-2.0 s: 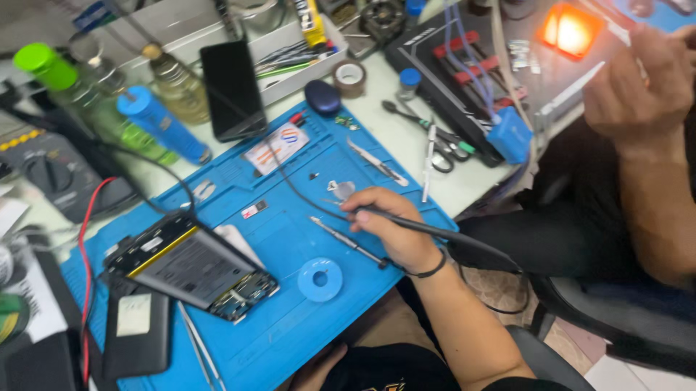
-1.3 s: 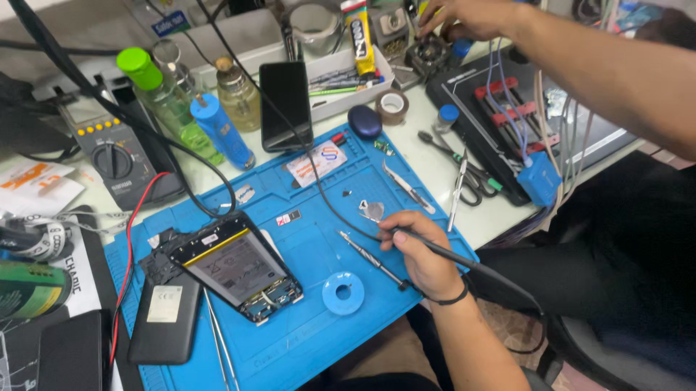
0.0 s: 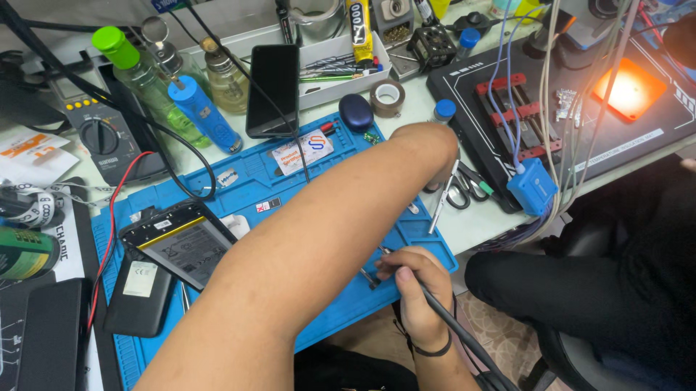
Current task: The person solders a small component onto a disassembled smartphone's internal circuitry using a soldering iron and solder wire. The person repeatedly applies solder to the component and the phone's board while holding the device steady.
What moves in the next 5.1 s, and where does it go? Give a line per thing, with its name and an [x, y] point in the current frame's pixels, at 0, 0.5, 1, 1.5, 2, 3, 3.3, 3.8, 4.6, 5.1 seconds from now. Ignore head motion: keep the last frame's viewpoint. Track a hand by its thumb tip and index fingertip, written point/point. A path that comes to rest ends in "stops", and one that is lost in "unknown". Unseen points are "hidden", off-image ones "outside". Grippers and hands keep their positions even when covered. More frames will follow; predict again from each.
black soldering iron: [435, 304] [466, 300] [375, 301] [380, 296] [363, 316] [365, 300] [363, 304] [359, 326] [401, 338] [397, 339]
small black spool of copper wire: [377, 218] [329, 263] [275, 314] [247, 321] [210, 326] stops
thin strand of wire: hidden hidden hidden hidden hidden [272, 317] [293, 323] [292, 337] [284, 365] [280, 363]
left hand: [425, 187]/[420, 179] [382, 272]/[380, 257] [279, 325]/[270, 321] [251, 325]/[248, 312] [308, 343]/[283, 305] [271, 335]/[256, 323] [276, 346]/[262, 331] [278, 353]/[266, 340] [274, 388]/[262, 383] [272, 386]/[259, 381]
right hand: [400, 268]/[387, 259] [435, 250]/[415, 242] [328, 301]/[340, 260] [337, 280]/[352, 263] [327, 304]/[346, 291] [335, 294]/[346, 274] [325, 311]/[348, 275] [323, 325]/[342, 289] [372, 339]/[377, 333] [368, 340]/[375, 337]

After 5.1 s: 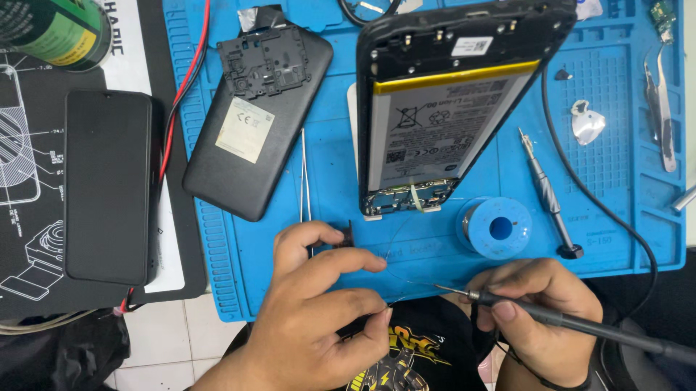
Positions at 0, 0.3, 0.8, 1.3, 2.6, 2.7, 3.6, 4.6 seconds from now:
black soldering iron: [546, 315] [544, 313] [547, 312] [542, 313] [542, 310] [546, 310] [598, 292] [533, 297]
thin strand of wire: [400, 299] [400, 303] [399, 303] [397, 302] [432, 287] [428, 279] [431, 245] hidden
left hand: [384, 320]/[374, 313] [380, 325]/[373, 316] [381, 323]/[371, 316] [380, 321]/[372, 315] [414, 303]/[404, 276] [417, 299]/[407, 265] [409, 263]/[398, 242] [429, 231]/[403, 233]
right hand: [501, 300]/[501, 296] [503, 301]/[503, 297] [504, 295]/[506, 292] [496, 299]/[501, 295] [465, 289]/[522, 279] [467, 283]/[532, 275] [604, 303]/[611, 277] [566, 298]/[553, 278]

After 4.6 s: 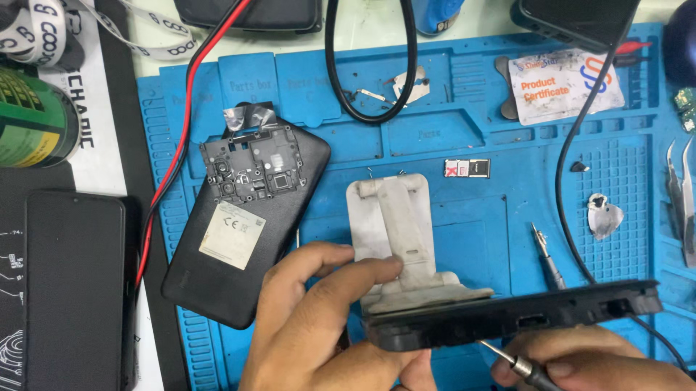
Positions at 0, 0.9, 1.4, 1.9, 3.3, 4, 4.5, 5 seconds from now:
black soldering iron: [541, 379] [531, 381] [524, 377] [527, 374] [514, 377] stops
left hand: [435, 345]/[407, 351] [431, 358]/[397, 278] [436, 357]/[417, 310] [426, 351]/[398, 277] [438, 348]/[409, 292] [436, 355]/[417, 306] [436, 349]/[416, 326] [437, 355]/[410, 336]
right hand: [575, 383]/[562, 362] [554, 377]/[545, 354] stops

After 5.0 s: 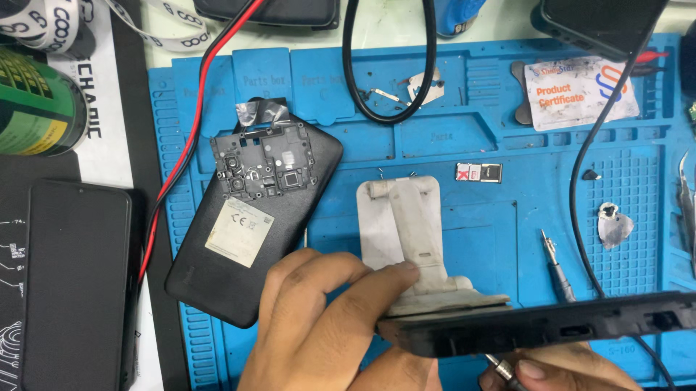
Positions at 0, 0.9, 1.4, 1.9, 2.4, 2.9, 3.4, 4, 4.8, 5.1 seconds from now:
black soldering iron: [518, 386] [517, 384] [530, 386] [631, 382] [556, 378] [584, 387] [605, 377] [599, 381] outside outside
thin strand of wire: hidden hidden hidden hidden hidden hidden [409, 361] [418, 385] [420, 365] [421, 357]
left hand: [444, 361]/[417, 341] [447, 365]/[416, 346] [443, 377]/[414, 354] [432, 374]/[430, 361] outside outside [387, 389]/[387, 364] outside/[343, 346] outside [406, 373]/[395, 355]
right hand: [552, 383]/[550, 359] [557, 382]/[553, 357] [565, 388]/[561, 363] [595, 390]/[595, 367] [474, 388]/[535, 382] [507, 362]/[571, 355] [573, 357]/[588, 332] [582, 377]/[572, 367] [483, 377]/[545, 371] [549, 379]/[550, 355]

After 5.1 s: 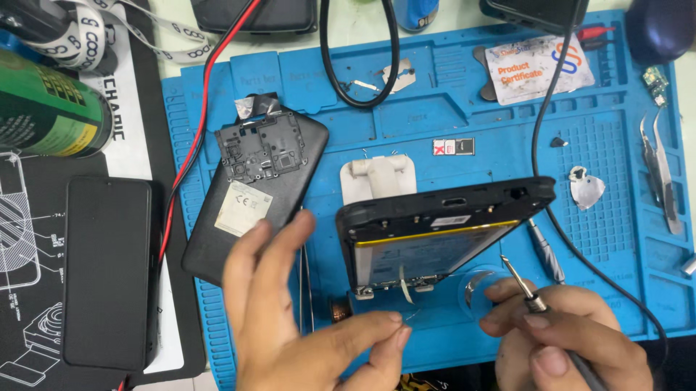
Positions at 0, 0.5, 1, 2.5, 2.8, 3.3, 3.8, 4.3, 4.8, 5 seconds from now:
black soldering iron: [565, 348] [545, 351] [515, 353] [513, 351] [511, 350] [508, 348] [507, 349] [508, 347] [517, 347] [523, 318]
thin strand of wire: [412, 316] [414, 295] hidden hidden hidden hidden hidden hidden hidden hidden
left hand: [401, 333]/[388, 314] [408, 314]/[390, 292] [410, 311]/[393, 294] [418, 319]/[408, 303] [416, 315]/[407, 299] [416, 316]/[407, 298] [417, 314]/[408, 296] [417, 312]/[406, 295] [422, 312]/[408, 294] [423, 306]/[409, 290]
right hand: [540, 337]/[540, 316] [515, 350]/[530, 313] [495, 358]/[511, 320] [540, 362]/[526, 331] [526, 361]/[520, 328] [519, 365]/[511, 328] [525, 366]/[512, 328] [526, 369]/[514, 329] [524, 357]/[526, 325] [534, 319]/[533, 308]

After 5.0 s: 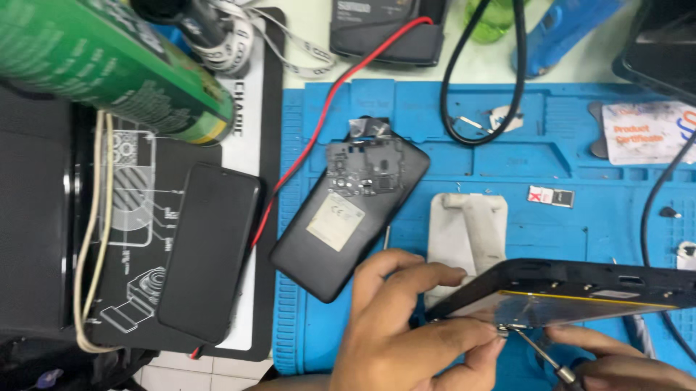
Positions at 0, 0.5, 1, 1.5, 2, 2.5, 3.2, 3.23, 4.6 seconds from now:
black soldering iron: [572, 381] [573, 352] outside outside outside outside outside outside outside
right hand: [584, 385]/[586, 374] [584, 343]/[586, 335] [650, 381]/[603, 382] outside/[596, 386] outside/[584, 390] outside/[582, 386] outside/[588, 389] outside/[587, 390] outside/[576, 390]

